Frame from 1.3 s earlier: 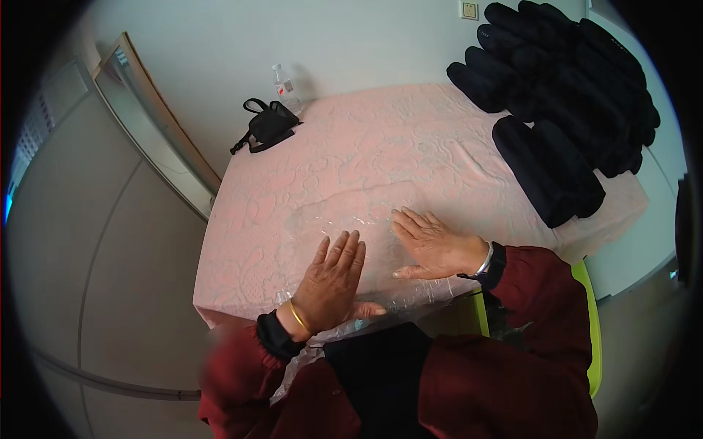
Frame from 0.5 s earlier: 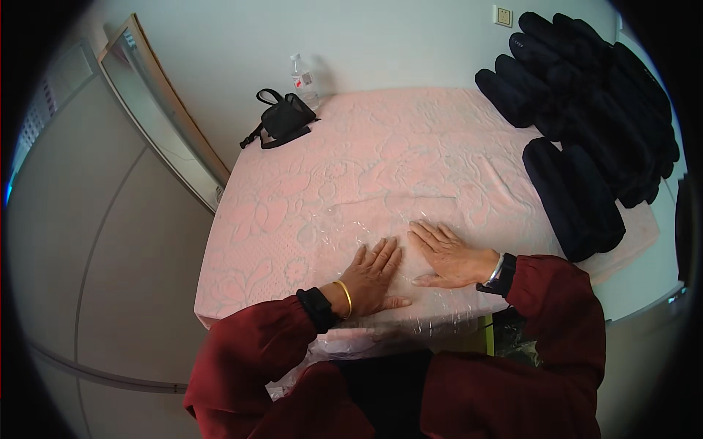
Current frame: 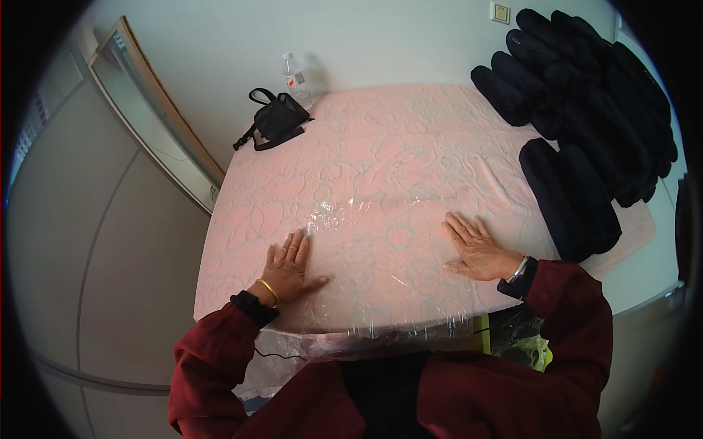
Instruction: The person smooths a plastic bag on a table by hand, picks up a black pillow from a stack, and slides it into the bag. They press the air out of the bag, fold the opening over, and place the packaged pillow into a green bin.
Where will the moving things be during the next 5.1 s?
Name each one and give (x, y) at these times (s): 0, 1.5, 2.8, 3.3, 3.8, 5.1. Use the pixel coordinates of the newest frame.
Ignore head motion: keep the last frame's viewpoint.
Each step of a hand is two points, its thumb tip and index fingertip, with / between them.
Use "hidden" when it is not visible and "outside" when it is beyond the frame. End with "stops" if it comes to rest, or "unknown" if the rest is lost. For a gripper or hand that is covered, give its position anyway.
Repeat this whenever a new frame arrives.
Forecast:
clear plastic bag with white handle strip: (379, 274) (389, 263) (332, 142) (371, 206) (336, 223) (356, 230)
left hand: (327, 281)/(303, 237) (340, 212)/(331, 192) (111, 360)/(134, 346) (310, 324)/(325, 310) (312, 318)/(314, 316) (289, 327)/(295, 323)
right hand: (445, 268)/(449, 225) (450, 216)/(462, 188) (483, 107)/(458, 91) (476, 192)/(471, 175) (438, 305)/(426, 278) (434, 330)/(432, 316)

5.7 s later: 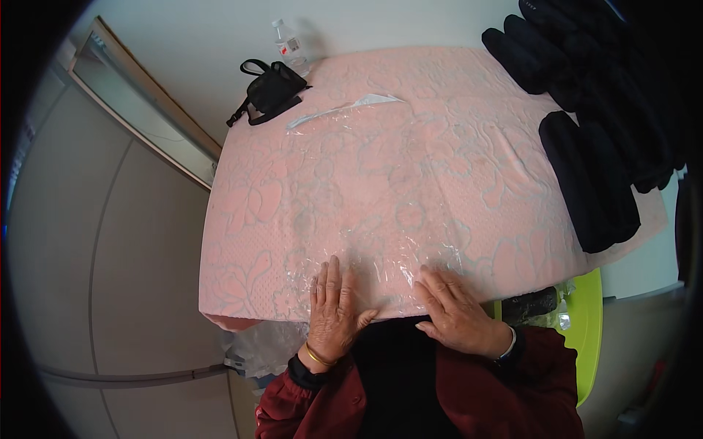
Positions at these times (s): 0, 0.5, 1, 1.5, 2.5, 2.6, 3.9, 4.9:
clear plastic bag with white handle strip: (368, 203) (369, 196) (374, 198) (374, 196) (378, 202) (377, 200) (383, 207) (379, 207)
left hand: (365, 303)/(348, 267) (359, 292)/(328, 256) (358, 306)/(332, 269) (370, 300)/(343, 260) (398, 317)/(380, 270) (400, 321)/(379, 273) (364, 333)/(357, 310) (364, 325)/(325, 273)
right hand: (423, 323)/(419, 283) (417, 291)/(427, 243) (427, 297)/(427, 261) (415, 302)/(425, 252) (409, 310)/(411, 268) (407, 314)/(411, 269) (444, 322)/(446, 286) (448, 313)/(470, 254)

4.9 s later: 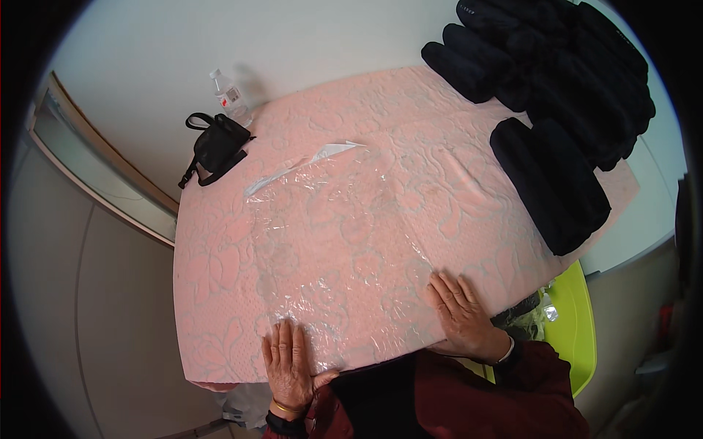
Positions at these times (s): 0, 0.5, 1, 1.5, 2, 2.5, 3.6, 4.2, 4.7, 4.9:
clear plastic bag with white handle strip: (335, 258) (346, 268) (348, 293) (317, 288) (314, 288) (328, 282) (334, 283) (335, 285) (324, 283) (323, 287)
left hand: (343, 373)/(295, 330) (364, 370)/(367, 355) (260, 361)/(260, 365) (205, 356)/(204, 340) (455, 352)/(425, 301) (350, 378)/(298, 326) (398, 358)/(403, 336) (402, 358)/(415, 339) (375, 371)/(381, 355) (360, 375)/(356, 358)
right hand: (423, 345)/(434, 287) (404, 374)/(399, 354) (420, 333)/(411, 307) (442, 309)/(440, 272) (419, 316)/(412, 282) (438, 314)/(431, 275) outside (433, 383)/(416, 364) (418, 352)/(410, 305) (416, 358)/(407, 308)

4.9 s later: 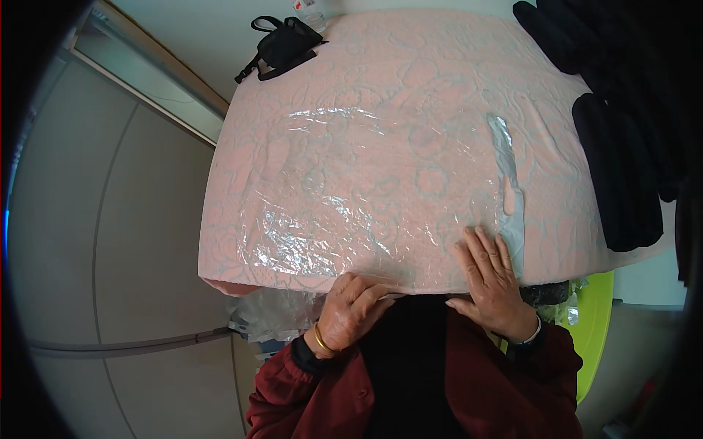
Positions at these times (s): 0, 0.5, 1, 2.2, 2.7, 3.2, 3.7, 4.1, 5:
clear plastic bag with white handle strip: (379, 195) (374, 198) (384, 196) (404, 180) (413, 173) (393, 178) (389, 176) (389, 177) (389, 194)
left hand: (389, 305)/(393, 284) (414, 306)/(381, 239) (311, 286)/(266, 246) (293, 243)/(256, 212) (397, 292)/(411, 277) (289, 257)/(292, 243) (425, 302)/(404, 233) (357, 285)/(321, 225) (431, 298)/(405, 232)
right hand: (452, 304)/(463, 244) (434, 306)/(440, 246) (451, 295)/(459, 245) (463, 270)/(495, 209) (461, 282)/(469, 247) (460, 292)/(466, 260) (432, 299)/(451, 226) (445, 298)/(459, 230) (436, 298)/(451, 224)

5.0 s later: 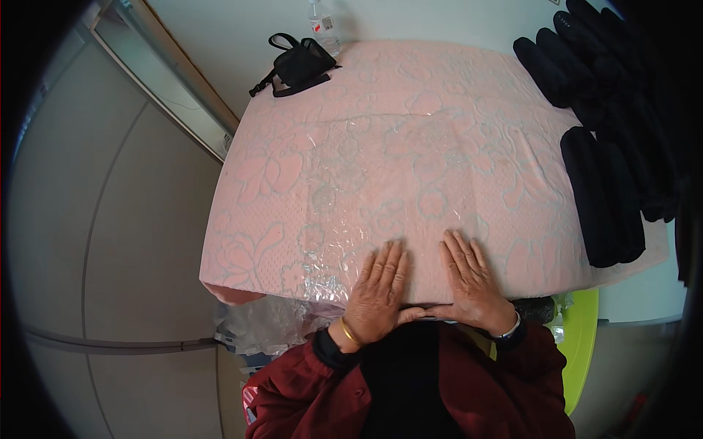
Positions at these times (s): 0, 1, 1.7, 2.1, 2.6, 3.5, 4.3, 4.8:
clear plastic bag with white handle strip: (390, 214) (394, 229) (387, 220) (392, 244) (389, 237) (401, 248) (384, 220) (389, 224)
left hand: (426, 310)/(404, 249) (390, 323)/(357, 259) (345, 278)/(311, 230) (339, 316)/(307, 271) (412, 321)/(397, 260) (347, 278)/(307, 212) (327, 236)/(302, 188) (400, 253)/(400, 192)
right hand: (430, 311)/(445, 243) (445, 320)/(469, 255) unknown

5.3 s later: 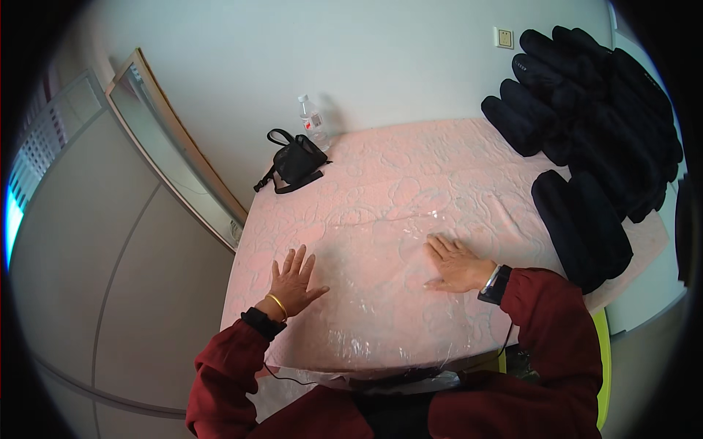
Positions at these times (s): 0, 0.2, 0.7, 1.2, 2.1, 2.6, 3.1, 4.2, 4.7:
clear plastic bag with white handle strip: (379, 291) (414, 277) (400, 243) (408, 242) (394, 256) (386, 267) (385, 264) (389, 260) (388, 271)
left hand: (327, 293)/(311, 257) (345, 325)/(338, 279) (379, 356)/(387, 314) (380, 349)/(381, 311) (332, 300)/(325, 275) (420, 357)/(412, 314) (359, 357)/(329, 311) (329, 353)/(334, 342) (372, 374)/(372, 355)
right hand: (427, 287)/(429, 246) (461, 257)/(477, 230) (470, 301)/(475, 288) (453, 308)/(455, 304) (448, 339)/(445, 324) (437, 340)/(431, 306) (440, 358)/(443, 309) (448, 341)/(445, 332) (443, 343)/(439, 339)

